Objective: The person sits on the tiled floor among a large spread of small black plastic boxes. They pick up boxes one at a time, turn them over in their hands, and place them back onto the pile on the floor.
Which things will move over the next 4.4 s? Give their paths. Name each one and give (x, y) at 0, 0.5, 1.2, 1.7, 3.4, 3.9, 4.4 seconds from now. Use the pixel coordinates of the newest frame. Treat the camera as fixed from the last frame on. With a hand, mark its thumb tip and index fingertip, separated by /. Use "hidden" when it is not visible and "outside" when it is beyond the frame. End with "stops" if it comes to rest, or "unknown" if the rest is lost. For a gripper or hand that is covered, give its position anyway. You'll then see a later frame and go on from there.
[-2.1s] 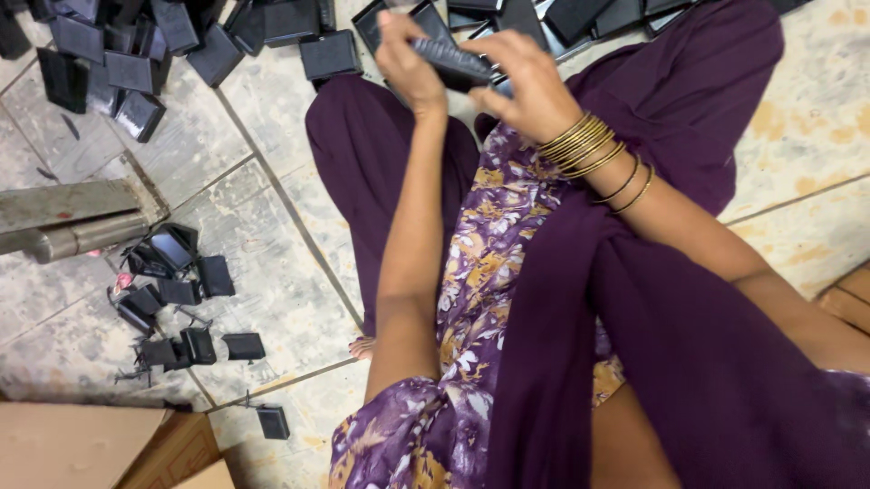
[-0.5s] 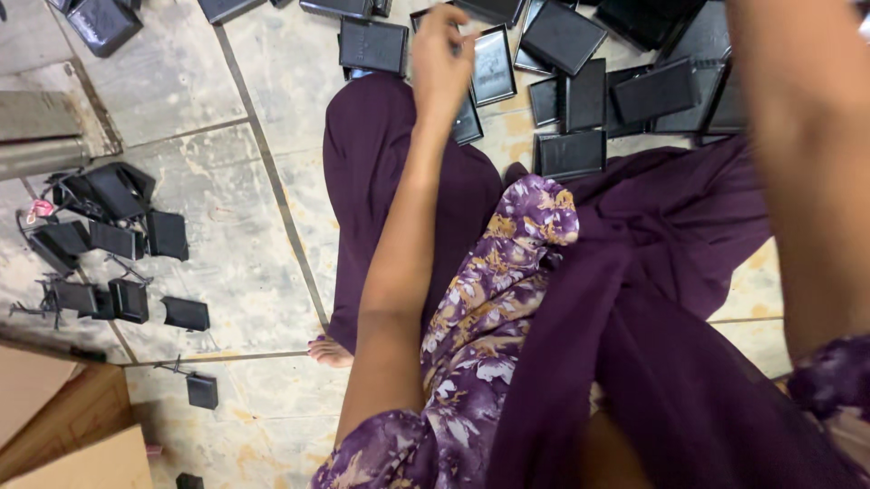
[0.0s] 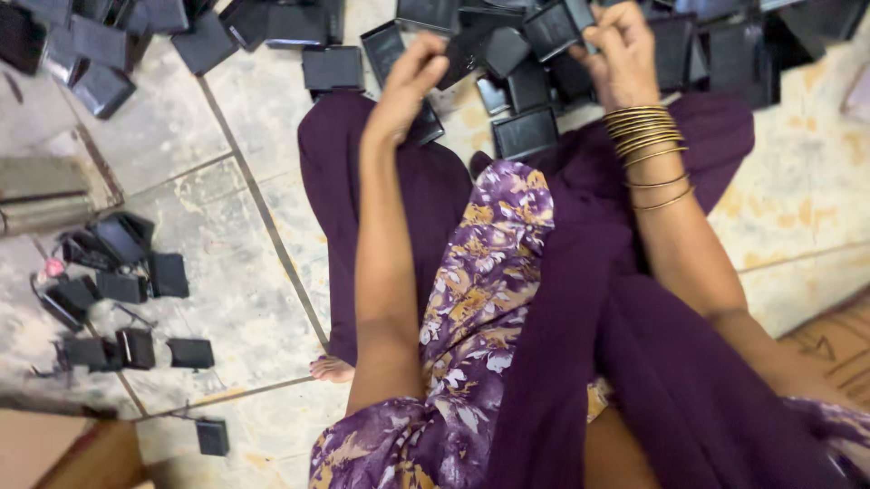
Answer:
black plastic box half: (464, 56) (457, 91) (468, 71) (469, 65) hidden hidden hidden
black plastic box half: (557, 27) (474, 50) (482, 66) (480, 63) hidden hidden hidden
black plastic box half: (333, 68) (333, 68) (333, 68) (333, 68) (333, 68) (360, 43) (445, 53)
left hand: (454, 62)/(452, 58) (412, 32)/(477, 32) (429, 32)/(450, 3) (430, 35)/(450, 11) (439, 30)/(435, 45) (386, 48)/(324, 21) (395, 34)/(454, 29)
right hand: (591, 24)/(603, 23) (483, 103)/(494, 80) (470, 111)/(490, 41) (475, 112)/(489, 39) (700, 60)/(721, 36) unknown

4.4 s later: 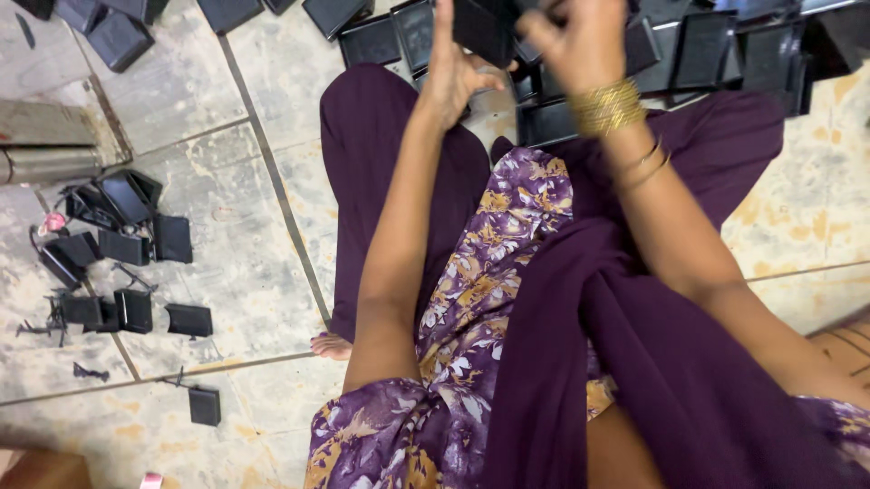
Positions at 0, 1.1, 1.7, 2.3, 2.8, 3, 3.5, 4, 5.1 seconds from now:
black plastic box half: (480, 30) (502, 55) (509, 56) (569, 78) hidden hidden hidden hidden hidden
black plastic box half: (525, 22) (516, 45) (516, 49) (574, 72) hidden hidden hidden hidden hidden
black plastic box half: (336, 11) (336, 11) (336, 11) (336, 11) (346, 4) (350, 1) outside (543, 82) (548, 88)
black plastic box half: hidden hidden hidden hidden hidden hidden (699, 37) (545, 85) (554, 83)
left hand: (426, 8)/(484, 11) (460, 21)/(519, 30) (439, 21)/(468, 18) (507, 20)/(507, 44) unknown
right hand: (516, 38)/(531, 25) (496, 91)/(524, 12) (514, 86)/(528, 37) (581, 110)/(596, 84) outside outside (690, 45)/(712, 36) (535, 116)/(568, 89) (541, 121)/(577, 32)

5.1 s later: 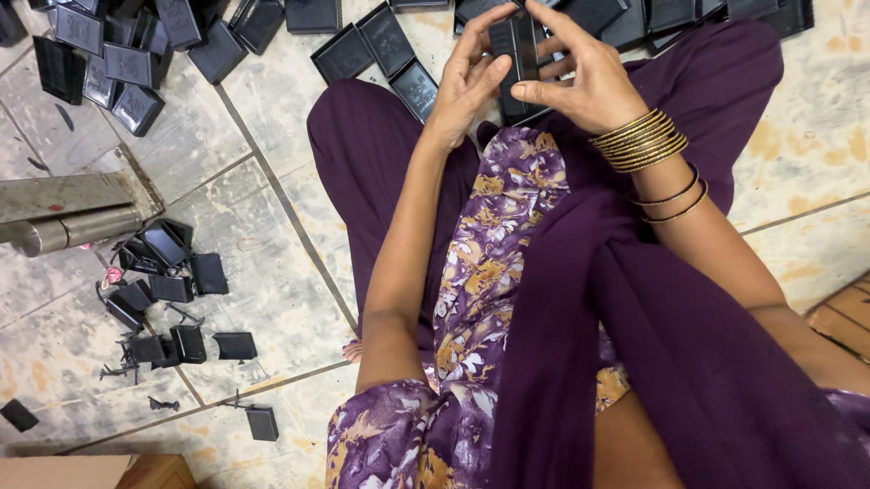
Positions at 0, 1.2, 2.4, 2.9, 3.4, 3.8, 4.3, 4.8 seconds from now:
black plastic box half: (508, 62) (482, 95) hidden hidden hidden hidden hidden hidden
black plastic box half: (525, 57) (487, 87) hidden hidden hidden hidden hidden hidden
black plastic box half: hidden hidden hidden (376, 27) (423, 34) (437, 44) (433, 24) (436, 36)
black plastic box half: hidden hidden hidden hidden hidden (446, 10) (447, 18) (444, 30)
left hand: (508, 61)/(504, 8) (433, 33)/(449, 66) (408, 24)/(396, 13) (352, 31)/(346, 11) (393, 10)/outside outside (393, 6)/outside (368, 19)/outside
right hand: (519, 97)/(538, 1) (495, 120)/(513, 89) unknown

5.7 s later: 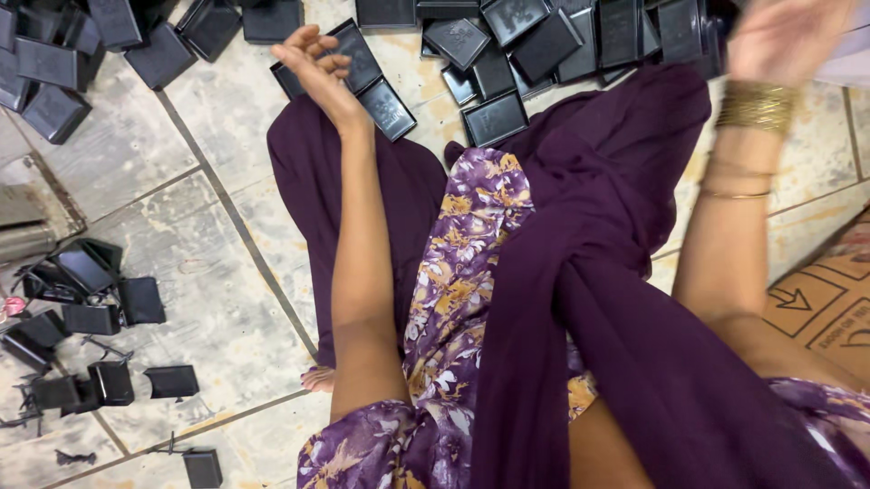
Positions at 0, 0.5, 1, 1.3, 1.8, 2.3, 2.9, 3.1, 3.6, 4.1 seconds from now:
black plastic box half: (386, 110) (386, 110) (405, 120) (416, 112) (444, 91) (444, 77) (443, 62) (446, 62) (442, 66) (437, 68)
black plastic box half: hidden hidden (536, 44) (527, 59) (473, 40) (465, 54) (457, 50) (465, 52) (453, 56) (447, 59)
left hand: (279, 48)/(317, 22) (325, 46)/(324, 54) (405, 124)/(419, 96) (395, 88)/(401, 79) (406, 51)/(414, 57) (422, 43)/(433, 28) (430, 39)/(436, 6) (426, 39)/(424, 13) (410, 41)/(424, 14) (403, 44)/(426, 14)

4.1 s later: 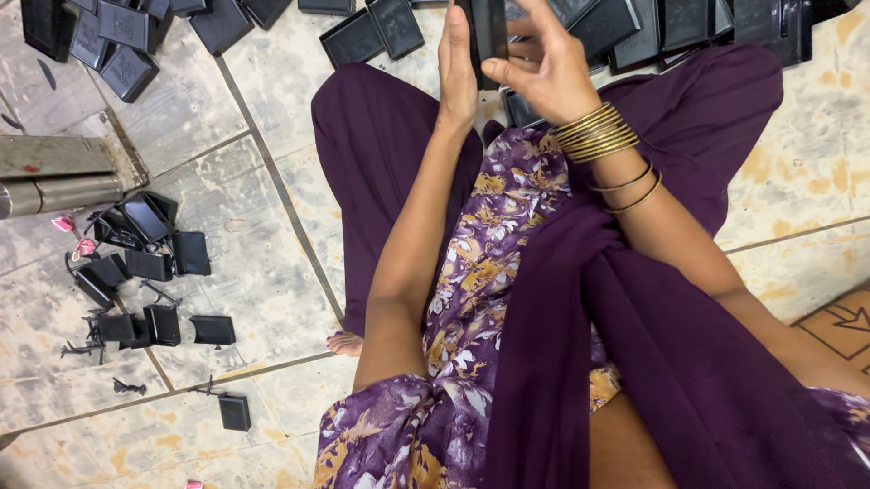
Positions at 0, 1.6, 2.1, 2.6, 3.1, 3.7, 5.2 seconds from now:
black plastic box half: (351, 41) (351, 41) (351, 47) (413, 36) (467, 35) (483, 38) hidden
black plastic box half: hidden hidden hidden (558, 23) (493, 30) (499, 33) hidden
left hand: (451, 17)/outside (294, 12)/(289, 7) (369, 68)/(361, 54) (382, 21)/(388, 2) (444, 28)/outside (461, 28)/outside (393, 6)/(413, 1)
right hand: (487, 66)/outside outside unknown

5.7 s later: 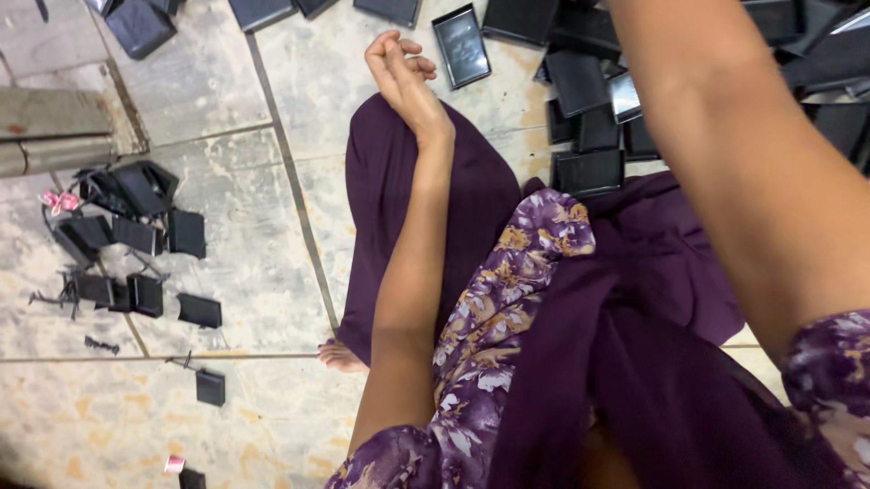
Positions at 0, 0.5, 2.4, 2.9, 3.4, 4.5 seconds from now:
black plastic box half: (461, 46) (446, 67) (494, 78) stops
black plastic box half: hidden hidden hidden (557, 61) (573, 91) (570, 108)
black plastic box half: hidden hidden (657, 140) (650, 129) (620, 111) (588, 116)
left hand: (391, 44)/(400, 34) (480, 91)/(476, 40) (574, 62)/(573, 52) (541, 77)/(593, 43) (573, 97)/(576, 37) (566, 106)/(567, 39)

